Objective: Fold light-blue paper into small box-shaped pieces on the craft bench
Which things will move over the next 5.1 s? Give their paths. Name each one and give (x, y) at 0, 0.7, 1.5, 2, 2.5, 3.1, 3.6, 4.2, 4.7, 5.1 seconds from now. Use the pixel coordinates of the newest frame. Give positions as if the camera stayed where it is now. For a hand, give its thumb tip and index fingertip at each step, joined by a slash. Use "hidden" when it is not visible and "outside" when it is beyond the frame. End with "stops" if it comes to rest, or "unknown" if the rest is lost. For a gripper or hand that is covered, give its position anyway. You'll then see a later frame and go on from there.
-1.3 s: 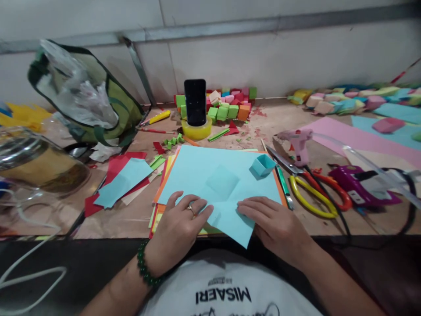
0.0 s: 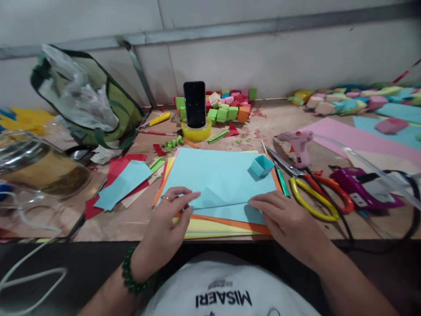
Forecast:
left hand: (191, 209)/(199, 196) (214, 219)/(209, 190) (184, 189)/(218, 194) (181, 189)/(219, 194) (176, 185)/(220, 189) (255, 284)/(256, 222) (241, 261)/(248, 226) (241, 262)/(249, 223) (240, 259)/(247, 219) (239, 260)/(242, 224)
right hand: (265, 210)/(249, 207) (232, 217)/(229, 206) (241, 213)/(231, 211) (243, 213)/(233, 210) (242, 211)/(238, 209) (255, 208)/(259, 202) (247, 212)/(264, 210) (245, 216)/(265, 214) (241, 211)/(257, 211) (241, 207)/(257, 207)

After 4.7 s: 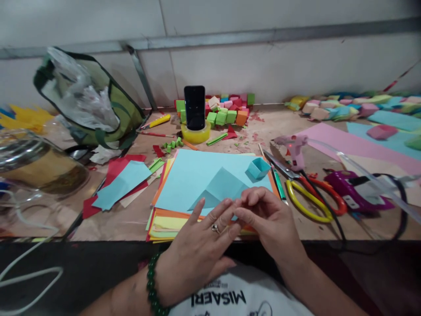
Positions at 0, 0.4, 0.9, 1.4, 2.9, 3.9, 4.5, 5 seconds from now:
left hand: (236, 259)/(243, 219) (235, 259)/(238, 223) (237, 259)/(241, 218) (234, 260)/(237, 224) (245, 292)/(249, 242) (250, 270)/(253, 229) (251, 264)/(260, 229) (212, 205)/(205, 190)
right hand: (237, 210)/(253, 211) (238, 206)/(252, 207) (237, 202)/(245, 196) (236, 204)/(248, 207) (245, 227)/(256, 220) (251, 215)/(259, 207) (253, 214)/(267, 216) (264, 217)/(272, 218)

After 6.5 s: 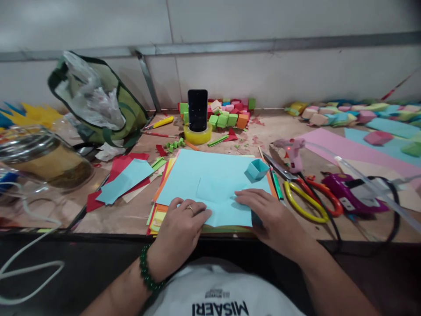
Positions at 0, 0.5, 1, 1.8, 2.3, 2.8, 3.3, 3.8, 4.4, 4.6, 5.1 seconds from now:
creased light-blue paper square: (224, 203) (217, 192) (220, 190) (226, 191) (227, 193) (225, 207) (225, 203) (221, 199) (219, 207) stops
large light-blue paper sheet: (213, 177) (213, 177) (213, 177) (205, 185) stops
left hand: (196, 218)/(211, 214) (196, 207)/(195, 203) (206, 219)/(213, 207) (215, 232)/(210, 204) (208, 207)/(209, 188) (201, 236)/(210, 231) (198, 207)/(195, 215) (199, 204)/(200, 183) (201, 210)/(198, 192) (202, 212)/(199, 184) (205, 200)/(196, 209)
right hand: (258, 214)/(236, 206) (245, 192)/(243, 174) (238, 208)/(222, 203) (265, 208)/(249, 203) (268, 207)/(254, 203) (252, 215)/(242, 216) (243, 211)/(243, 199) (237, 196)/(243, 184) (234, 212)/(240, 192) (235, 215)/(243, 203) (236, 209)/(252, 212)

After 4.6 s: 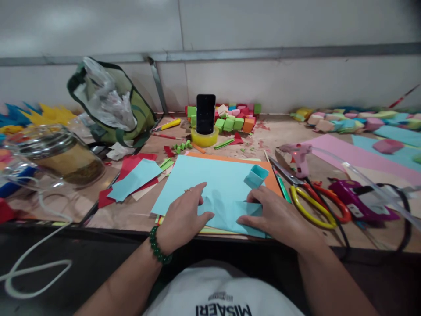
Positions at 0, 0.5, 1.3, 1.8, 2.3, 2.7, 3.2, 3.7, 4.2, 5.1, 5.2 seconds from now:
creased light-blue paper square: (227, 213) (227, 212) (228, 206) (225, 206) (226, 207) (228, 199) (227, 213) (226, 212) (231, 208) stops
left hand: (209, 213)/(206, 185) (213, 200)/(204, 209) (205, 201)/(209, 187) (211, 224)/(226, 217) (188, 222)/(198, 217) (207, 208)/(209, 187) (210, 231)/(221, 219) (189, 223)/(210, 214) (205, 208)/(206, 201) (208, 213)/(209, 196) (214, 209)/(208, 180)
right hand: (241, 218)/(250, 206) (244, 211)/(259, 214) (239, 198)/(250, 211) (239, 217)/(229, 221) (270, 227)/(253, 230) (266, 221)/(256, 214) (254, 217)/(240, 219) (259, 224)/(237, 216) (250, 218)/(251, 203) (273, 227)/(259, 230) (266, 225)/(255, 220)

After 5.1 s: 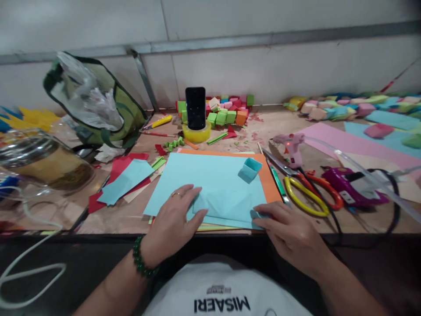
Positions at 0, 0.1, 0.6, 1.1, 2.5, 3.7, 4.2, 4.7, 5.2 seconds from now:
creased light-blue paper square: (224, 205) (223, 203) (224, 197) (220, 200) (223, 199) (215, 192) (219, 192) (224, 191) (220, 192)
left hand: (202, 210)/(203, 193) (208, 206)/(201, 177) (209, 219)/(220, 216) (200, 214)/(210, 210) (201, 203)/(209, 194) (202, 200)/(207, 177) (194, 202)/(197, 188) (191, 204)/(205, 206) (211, 235)/(215, 215)
right hand: (267, 220)/(253, 223) (260, 218)/(249, 214) (249, 204)/(237, 200) (248, 210)/(232, 206) (255, 205)/(250, 194) (239, 207)/(221, 205) (263, 205)/(244, 205) (253, 202)/(258, 181) (233, 220)/(224, 219)

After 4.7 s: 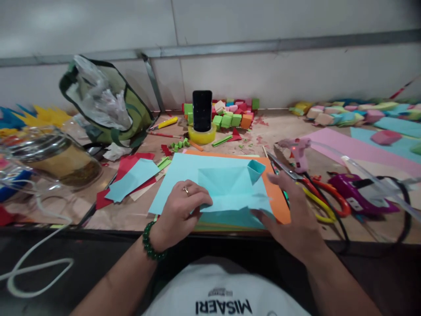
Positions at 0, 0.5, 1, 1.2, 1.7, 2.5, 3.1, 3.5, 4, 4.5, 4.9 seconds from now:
left hand: (196, 204)/(210, 207) (215, 236)/(219, 216) (214, 230)/(214, 215) (216, 231)/(221, 211) (213, 224)/(221, 212) (217, 227)/(221, 215) (223, 230)/(227, 216) (222, 235)/(226, 218) (221, 239)/(222, 221) (233, 246)/(235, 214) (211, 219)/(216, 219)
right hand: (258, 204)/(264, 184) (237, 222)/(229, 221) (231, 203)/(239, 208) (231, 202)/(237, 207) (229, 201)/(237, 206) (231, 200)/(238, 206) (235, 208)/(238, 191) (253, 203)/(247, 194) (249, 213)/(236, 215) (267, 207)/(255, 212) (264, 198)/(251, 191)

